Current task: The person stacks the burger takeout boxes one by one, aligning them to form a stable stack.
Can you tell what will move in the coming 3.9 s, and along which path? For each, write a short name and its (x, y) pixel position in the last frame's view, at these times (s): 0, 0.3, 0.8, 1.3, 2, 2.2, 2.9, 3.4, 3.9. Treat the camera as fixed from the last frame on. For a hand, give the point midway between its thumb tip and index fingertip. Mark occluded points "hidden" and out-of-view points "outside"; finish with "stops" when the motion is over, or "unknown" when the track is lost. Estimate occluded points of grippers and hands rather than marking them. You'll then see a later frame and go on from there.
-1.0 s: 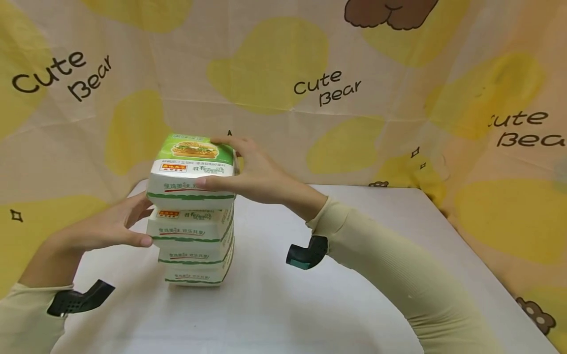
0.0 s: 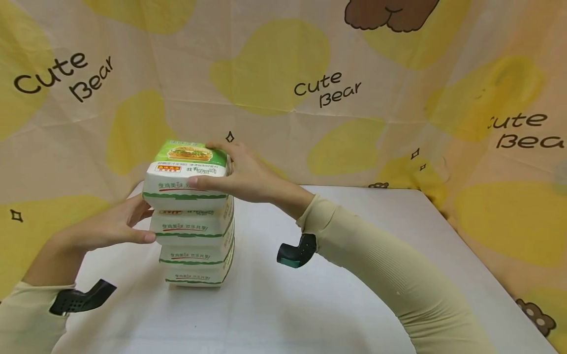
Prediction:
left hand: (162, 213) (162, 215) (163, 216) (160, 213) (163, 213) (162, 213) (158, 210) (155, 206) (148, 200)
right hand: (193, 164) (189, 167) (193, 169) (194, 169) (197, 168) (198, 168) (203, 163) (219, 156) (245, 161)

